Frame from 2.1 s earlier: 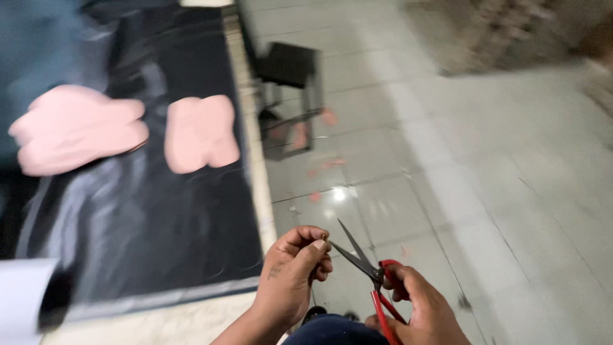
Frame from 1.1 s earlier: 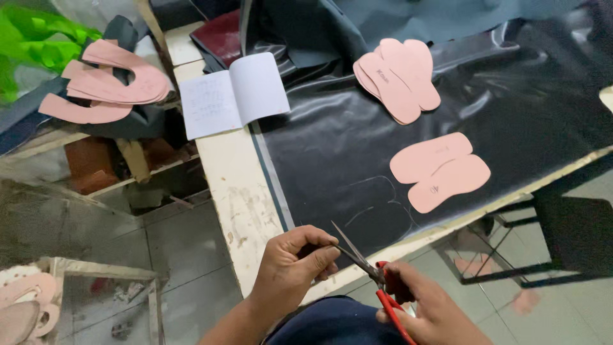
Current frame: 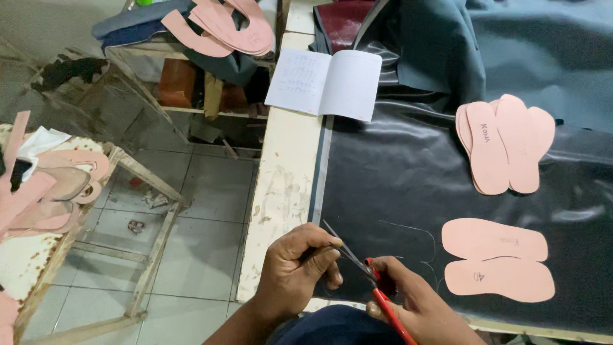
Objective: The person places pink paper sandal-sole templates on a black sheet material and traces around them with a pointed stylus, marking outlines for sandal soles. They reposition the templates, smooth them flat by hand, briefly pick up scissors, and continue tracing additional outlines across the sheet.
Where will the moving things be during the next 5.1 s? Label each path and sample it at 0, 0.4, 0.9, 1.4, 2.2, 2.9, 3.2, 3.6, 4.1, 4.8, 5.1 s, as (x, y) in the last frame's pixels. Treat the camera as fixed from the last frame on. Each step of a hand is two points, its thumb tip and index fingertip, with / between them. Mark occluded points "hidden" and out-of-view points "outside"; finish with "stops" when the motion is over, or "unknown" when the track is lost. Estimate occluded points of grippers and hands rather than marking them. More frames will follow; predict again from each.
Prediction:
red-handled scissors: (371, 276) (369, 271) (368, 266) (368, 262) (368, 248) (346, 247) (326, 252) (312, 254) (298, 264) (296, 200) (297, 201)
thin gold stylus: (321, 248) (324, 243) (320, 237) (319, 234) (319, 221) (298, 218) (277, 224) (260, 225) (248, 232) (266, 250) (297, 238)
left hand: (335, 251)/(340, 247) (339, 248)/(339, 242) (338, 241)/(338, 236) (336, 239)/(336, 236) (337, 223)/(342, 221) (318, 219)/(319, 218) (295, 225)/(294, 230) (279, 224)/(279, 230) (266, 233)/(264, 239) (269, 229)/(271, 228) (267, 222)/(268, 226)
right hand: (365, 307)/(359, 274) (369, 303)/(360, 270) (366, 292)/(367, 269) (365, 289)/(361, 264) (361, 274)/(358, 243) (346, 269)/(344, 257) (328, 272)/(327, 263) (311, 275)/(313, 266) (293, 283)/(296, 275) (285, 229)/(295, 223) (286, 251)/(286, 225)

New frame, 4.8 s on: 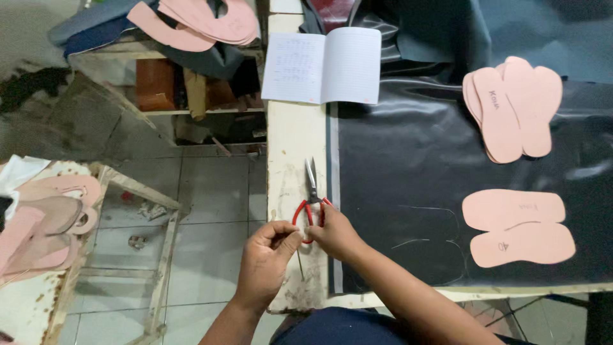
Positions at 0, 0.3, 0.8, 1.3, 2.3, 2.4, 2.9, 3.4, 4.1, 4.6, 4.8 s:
thin gold stylus: (299, 259) (328, 241) (394, 210) (366, 213) (549, 238) (575, 243) (592, 248) (604, 256) (578, 262) stops
pink double-sole template marked 40: (517, 226) (517, 226) (517, 226) (517, 226) (517, 226) (513, 227) (514, 231) (526, 237) (518, 244) stops
left hand: (299, 236)/(300, 234) (295, 229)/(296, 233) (357, 261)/(351, 268) (344, 268)/(337, 275) (386, 266)/(375, 270) (422, 270)/(412, 268) (484, 283)/(478, 253) (480, 275)/(472, 254) (476, 281)/(464, 262) (478, 282)/(472, 263) (479, 280)/(472, 263)
right hand: (308, 229)/(315, 221) (318, 255)/(312, 227) (391, 210)/(382, 211) (357, 214)/(353, 209) (528, 237)/(538, 226) (547, 243)/(573, 236) (582, 251)/(575, 252) (595, 260)/(586, 255) (568, 268)/(571, 256) stops

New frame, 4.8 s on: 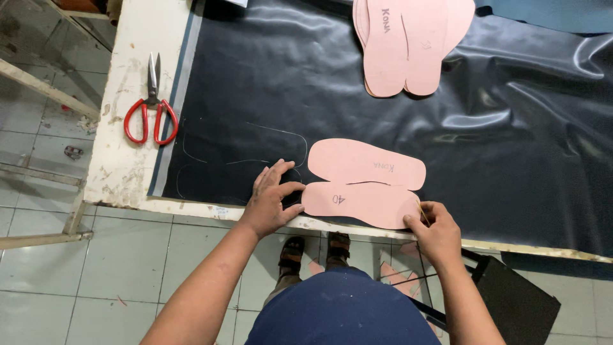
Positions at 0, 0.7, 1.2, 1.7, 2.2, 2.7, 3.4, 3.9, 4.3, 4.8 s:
thin gold stylus: (422, 214) (429, 211) (427, 213) (356, 184) (324, 180) (307, 160) (416, 155) (421, 190) (428, 215) (361, 220)
left hand: (303, 208)/(302, 190) (303, 208)/(302, 190) (300, 213)/(314, 205) (339, 230)/(344, 204) (338, 230)/(343, 205) (339, 226)/(344, 208) (335, 226)/(343, 206) (335, 227)/(345, 206) (334, 228)/(347, 207) (348, 191)/(339, 199)
right hand: (407, 217)/(421, 208) (426, 216)/(428, 207) (415, 221)/(421, 210) (359, 179)/(356, 174) (324, 179)/(324, 175) (308, 158)/(312, 157) (413, 153)/(415, 150) (418, 189)/(419, 186) (425, 217)/(426, 213) (361, 225)/(362, 218)

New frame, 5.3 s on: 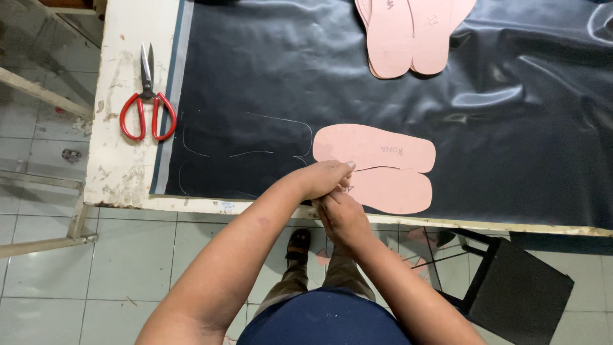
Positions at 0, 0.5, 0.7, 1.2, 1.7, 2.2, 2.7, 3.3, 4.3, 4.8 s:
thin gold stylus: (382, 191) (389, 175) (375, 170) (420, 170) (465, 206) (607, 252) (571, 203) (558, 207) stops
pink double-sole template marked 40: (374, 169) (374, 169) (374, 169) (374, 169) (399, 183) (535, 191) (494, 173) (499, 183) stops
left hand: (353, 162)/(352, 181) (344, 214)/(346, 191) (342, 213)/(346, 189) (341, 213)/(346, 188) (346, 250)/(357, 219) (352, 244)/(356, 229) (437, 213)/(434, 193) (440, 214)/(431, 196) (440, 215)/(437, 194) (439, 214)/(428, 193)
right hand: (316, 206)/(315, 199) (383, 176)/(381, 171) (375, 173)/(372, 169) (419, 167)/(420, 167) (451, 212)/(458, 208) (580, 243)/(588, 240) (552, 206)/(553, 195) (542, 212)/(544, 200) (541, 216)/(545, 194) (542, 216)/(545, 194)

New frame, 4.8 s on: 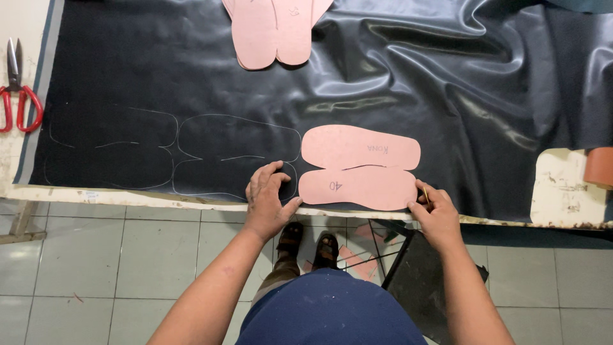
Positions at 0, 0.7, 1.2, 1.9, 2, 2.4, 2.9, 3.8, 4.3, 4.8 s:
thin gold stylus: (425, 196) (426, 195) (425, 195) (418, 180) (403, 168) (311, 188) (308, 170) (313, 125) (425, 140) (415, 171)
left hand: (300, 202)/(288, 181) (301, 203)/(298, 184) (301, 203)/(299, 185) (348, 228)/(347, 193) (348, 231)/(346, 194) (339, 233)/(340, 222) (339, 224)/(341, 204) (335, 224)/(345, 194) (338, 233)/(346, 195) (334, 228)/(344, 193)
right hand: (410, 204)/(417, 183) (411, 205)/(417, 183) (410, 205)/(417, 183) (411, 185)/(413, 177) (398, 175)/(395, 170) (308, 191)/(309, 192) (309, 175)/(308, 175) (311, 127)/(312, 124) (420, 138)/(420, 136) (413, 170)/(413, 168)

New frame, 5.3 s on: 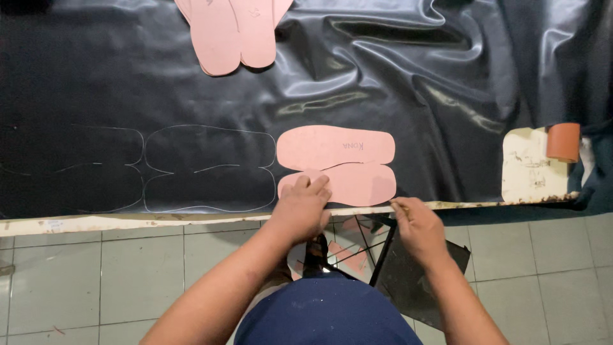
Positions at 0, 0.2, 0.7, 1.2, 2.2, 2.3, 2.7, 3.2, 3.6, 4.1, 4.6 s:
thin gold stylus: (396, 203) (377, 208) (328, 204) (335, 190) (348, 164) (367, 161) (385, 190) (456, 307) (505, 235) (496, 172) (522, 157)
left hand: (325, 216)/(326, 194) (328, 201)/(328, 197) (329, 179)/(323, 194) (322, 166)/(326, 177) (308, 202)/(322, 183) (307, 202)/(322, 183) (304, 202)/(321, 184) (307, 205)/(324, 187) (316, 201)/(323, 192) (339, 196)/(328, 178) (352, 211)/(338, 177)
right hand: (394, 205)/(396, 200) (374, 211)/(376, 206) (328, 211)/(328, 204) (292, 216)/(288, 212) (345, 166)/(345, 164) (362, 159)/(365, 157) (385, 190)/(383, 191) (463, 306)/(454, 303) (506, 235)/(499, 227) (479, 173)/(498, 169) (503, 161)/(523, 156)

